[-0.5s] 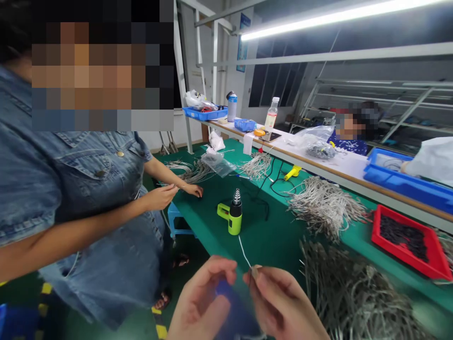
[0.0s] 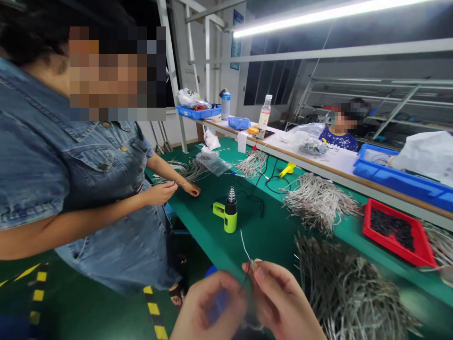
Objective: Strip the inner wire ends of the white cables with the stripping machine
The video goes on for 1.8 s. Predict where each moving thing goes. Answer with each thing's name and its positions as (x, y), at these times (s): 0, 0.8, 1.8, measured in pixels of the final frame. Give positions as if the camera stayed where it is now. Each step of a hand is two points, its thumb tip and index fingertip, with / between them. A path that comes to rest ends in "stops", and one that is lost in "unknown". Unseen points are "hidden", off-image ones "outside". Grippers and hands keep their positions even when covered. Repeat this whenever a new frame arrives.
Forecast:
white cable with exposed inner wires: (253, 269) (262, 278) (273, 280)
left hand: (246, 298)/(245, 304) (259, 328)/(258, 300) (242, 263)/(246, 293)
right hand: (257, 267)/(243, 271) (267, 269)/(246, 276) (278, 270)/(272, 307)

